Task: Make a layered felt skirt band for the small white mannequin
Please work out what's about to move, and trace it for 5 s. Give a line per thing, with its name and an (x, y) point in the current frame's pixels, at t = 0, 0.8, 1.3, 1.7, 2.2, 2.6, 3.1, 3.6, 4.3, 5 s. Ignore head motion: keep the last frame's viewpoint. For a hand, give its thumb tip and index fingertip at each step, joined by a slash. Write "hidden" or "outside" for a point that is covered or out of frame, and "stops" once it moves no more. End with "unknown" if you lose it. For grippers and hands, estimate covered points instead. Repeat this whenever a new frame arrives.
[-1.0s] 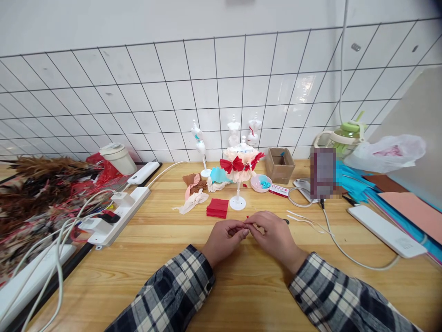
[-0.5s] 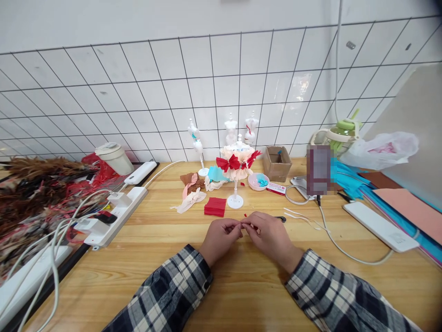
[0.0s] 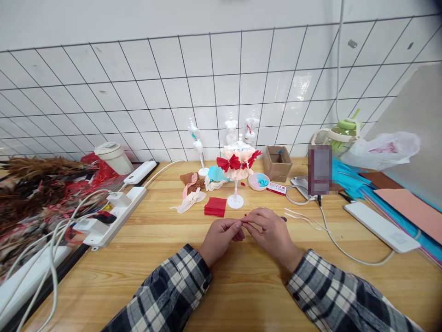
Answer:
left hand: (243, 223)/(244, 239) (235, 200)/(229, 188) (231, 197)/(229, 193) (240, 204)/(238, 197) (244, 226)/(247, 229) (242, 226)/(246, 227) (240, 222)/(241, 224) (242, 223)/(244, 224) (246, 228)/(250, 228) (239, 222)/(241, 218)
right hand: (246, 223)/(243, 222) (250, 214)/(245, 214) (260, 209)/(254, 192) (256, 208)/(255, 187) (247, 221)/(252, 195) (244, 223)/(251, 196) (249, 219)/(246, 218) (246, 222)/(242, 221) (244, 227)/(242, 226) (247, 227)/(239, 216)

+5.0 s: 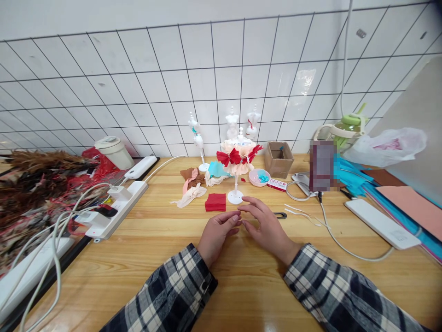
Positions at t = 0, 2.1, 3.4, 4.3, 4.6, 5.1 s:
mannequin in cream skirt with red bows: (238, 161) (242, 167) (250, 172) (253, 174) (253, 173) (235, 170)
tiny red bow trim piece: (239, 215) (240, 186) (263, 152) (261, 151) (261, 153) hidden
left hand: (239, 216)/(240, 213) (240, 195)/(244, 195) (247, 205)/(252, 203) (248, 206)/(253, 201) (248, 206)/(252, 200) (241, 201)/(243, 195)
right hand: (246, 221)/(239, 210) (245, 188)/(244, 187) (267, 157)/(265, 156) (269, 159)/(263, 153) (269, 160)/(265, 153) (289, 181)/(286, 176)

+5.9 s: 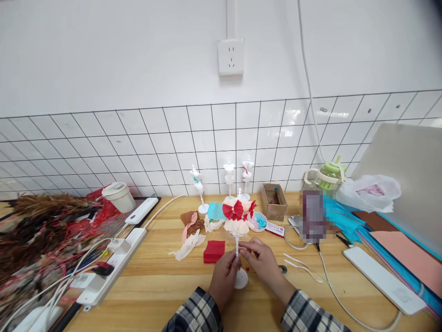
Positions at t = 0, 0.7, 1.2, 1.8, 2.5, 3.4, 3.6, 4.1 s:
mannequin in cream skirt with red bows: (238, 224) (230, 177) (215, 181) stops
plain white mannequin: (230, 176) (230, 176) (230, 176) (230, 178) (238, 175) (242, 204) stops
left hand: (240, 259)/(244, 263) (229, 268)/(227, 248) (230, 273)/(227, 247) (230, 273)/(227, 247) (228, 274)/(226, 248) (229, 268)/(225, 247) (229, 269)/(225, 247) (225, 240)/(226, 228)
right hand: (241, 251)/(237, 246) (224, 190)/(224, 197) (215, 191)/(215, 195) (228, 202)/(223, 199) (232, 194)/(230, 193) (245, 232)/(235, 226) (242, 228)/(235, 225) (248, 278)/(234, 273)

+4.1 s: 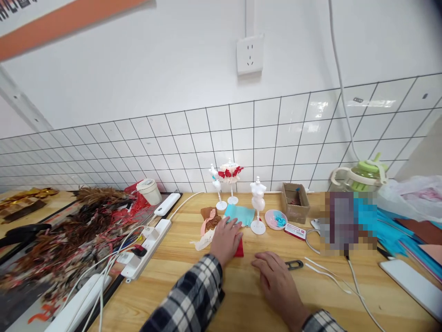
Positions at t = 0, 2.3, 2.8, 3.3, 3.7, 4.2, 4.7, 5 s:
tiny red scrap: (264, 267) (264, 267) (264, 267) (264, 267) (264, 267) (275, 255) (286, 241) (299, 194)
long folded brown felt strip: hidden hidden hidden hidden (215, 265) (214, 259) (228, 259) (228, 261)
left hand: (242, 236)/(243, 225) (234, 272)/(236, 252) (233, 271)/(237, 252) (240, 285)/(243, 260) (222, 264)/(231, 259) (218, 256)/(223, 254) (229, 256)/(230, 253) (227, 257)/(229, 253)

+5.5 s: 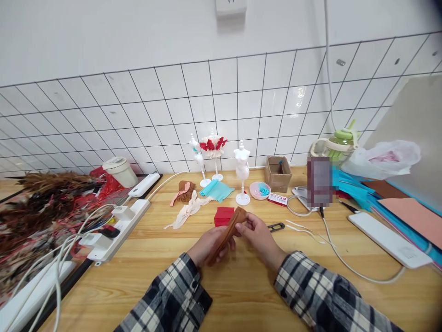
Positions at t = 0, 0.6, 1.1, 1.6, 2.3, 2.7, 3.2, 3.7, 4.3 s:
long folded brown felt strip: (227, 236) (238, 214) (226, 244) (233, 242) (219, 232) (228, 237) (231, 239) (234, 241) (236, 241)
black thread snips: (275, 227) (275, 227) (275, 227) (275, 227) (267, 231) (244, 239) (244, 245) stops
left hand: (232, 228)/(239, 233) (221, 218)/(229, 214) (233, 244)/(237, 251) (236, 246)/(239, 257) (224, 228)/(227, 236) (233, 234)/(234, 245) (236, 238)/(236, 251) (240, 243)/(239, 254) (240, 241)/(241, 252)
right hand: (235, 224)/(235, 216) (251, 214)/(254, 215) (231, 254)/(224, 228) (236, 232)/(234, 238) (267, 225)/(267, 229) (247, 236)/(247, 247) (247, 239)/(246, 256) stops

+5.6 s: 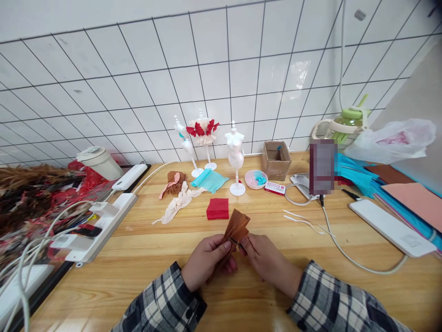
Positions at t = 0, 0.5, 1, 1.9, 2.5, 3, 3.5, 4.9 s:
long folded brown felt strip: (229, 242) (230, 244) (229, 241) (231, 240) (225, 249) (213, 219) (218, 233) (351, 210)
short brown felt piece: hidden hidden hidden hidden (235, 227) (236, 238) (235, 236) (232, 220)
black thread snips: (239, 243) (240, 244) (235, 241) hidden hidden (243, 243) (255, 237) hidden
folded red felt stack: (218, 208) (218, 208) (218, 208) (218, 208) (218, 208) (209, 202) (196, 206) (196, 206)
left hand: (234, 244)/(235, 252) (235, 244)/(237, 252) (232, 239)/(233, 251) (233, 244)/(232, 257) (231, 238)/(231, 250) (211, 217)/(215, 209) (210, 225)/(219, 220) (228, 220)/(231, 216)
right hand: (240, 235)/(242, 255) (240, 236)/(241, 254) (239, 238)/(238, 256) (232, 245)/(226, 258) (237, 241)/(237, 248) (253, 248)/(234, 239) (240, 236)/(234, 231) unknown

